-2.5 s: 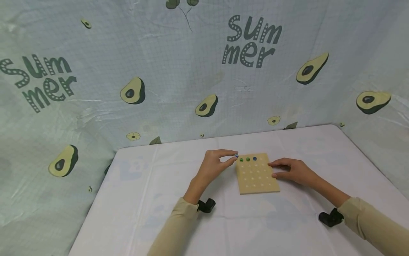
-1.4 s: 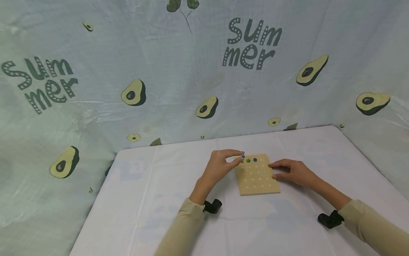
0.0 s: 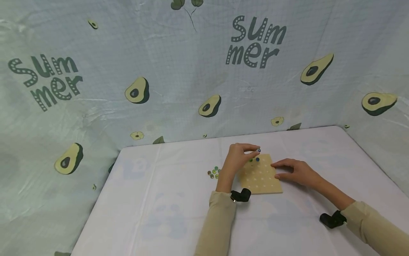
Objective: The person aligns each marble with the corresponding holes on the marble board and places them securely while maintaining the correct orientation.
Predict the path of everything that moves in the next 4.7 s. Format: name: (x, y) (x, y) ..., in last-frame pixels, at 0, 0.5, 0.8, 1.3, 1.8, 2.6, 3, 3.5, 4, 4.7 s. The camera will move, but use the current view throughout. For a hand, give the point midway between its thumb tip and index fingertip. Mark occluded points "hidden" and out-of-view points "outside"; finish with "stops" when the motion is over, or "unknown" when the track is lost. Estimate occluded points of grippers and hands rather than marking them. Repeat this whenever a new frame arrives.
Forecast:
blue glass marble: (259, 150) (262, 154) (265, 155) (265, 156) stops
left hand: (257, 151) (260, 155) (263, 156) (263, 156) (263, 158) (260, 155) (238, 151) (205, 165) (199, 172) (208, 173)

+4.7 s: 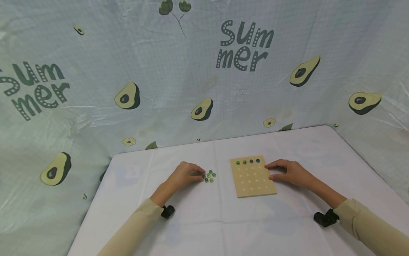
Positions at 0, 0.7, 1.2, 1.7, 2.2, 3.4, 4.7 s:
reddish-brown glass marble: (203, 176) (203, 176) (204, 176) (204, 175) (205, 167) (225, 161) (236, 159)
left hand: (201, 176) (202, 177) (202, 177) (202, 175) (203, 169) (223, 161) (234, 159)

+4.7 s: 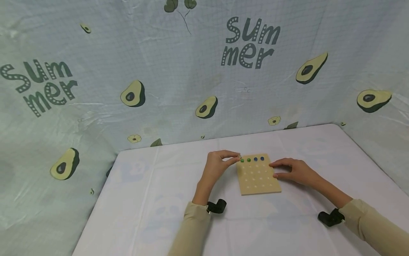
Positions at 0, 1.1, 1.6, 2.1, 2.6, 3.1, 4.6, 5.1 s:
reddish-brown glass marble: (240, 157) (243, 165) stops
left hand: (238, 157) (242, 165) (242, 165) (242, 166) (242, 165) (222, 158) (213, 170) (214, 167)

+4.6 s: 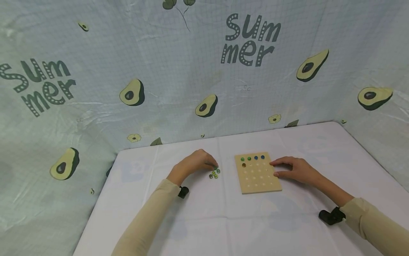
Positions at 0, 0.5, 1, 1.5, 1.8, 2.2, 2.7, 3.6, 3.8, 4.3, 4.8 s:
green glass marble: (215, 169) (217, 165) (216, 159) (218, 157) (221, 157) (226, 157) (229, 158) (233, 156) (235, 156) (241, 157) (247, 160)
left hand: (213, 169) (214, 166) (213, 159) (216, 158) (219, 158) (224, 158) (228, 159) (231, 156) (233, 156) (239, 158) (245, 162)

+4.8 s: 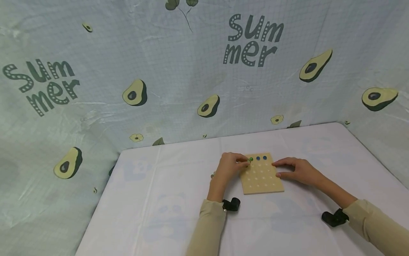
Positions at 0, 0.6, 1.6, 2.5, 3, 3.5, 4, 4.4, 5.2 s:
left hand: (247, 162) (247, 163) (251, 164) (248, 163) (230, 159) (210, 169) (210, 177) stops

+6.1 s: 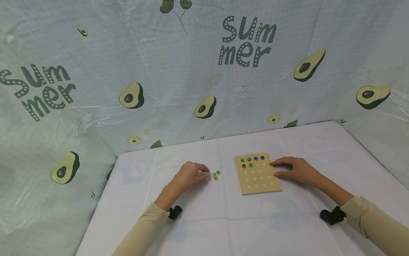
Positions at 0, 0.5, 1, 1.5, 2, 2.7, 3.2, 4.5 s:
clear swirled glass marble: (208, 174) (212, 170) (215, 168) (219, 167) (222, 167) (226, 165) (231, 164) (241, 159)
left hand: (207, 174) (210, 170) (213, 169) unknown

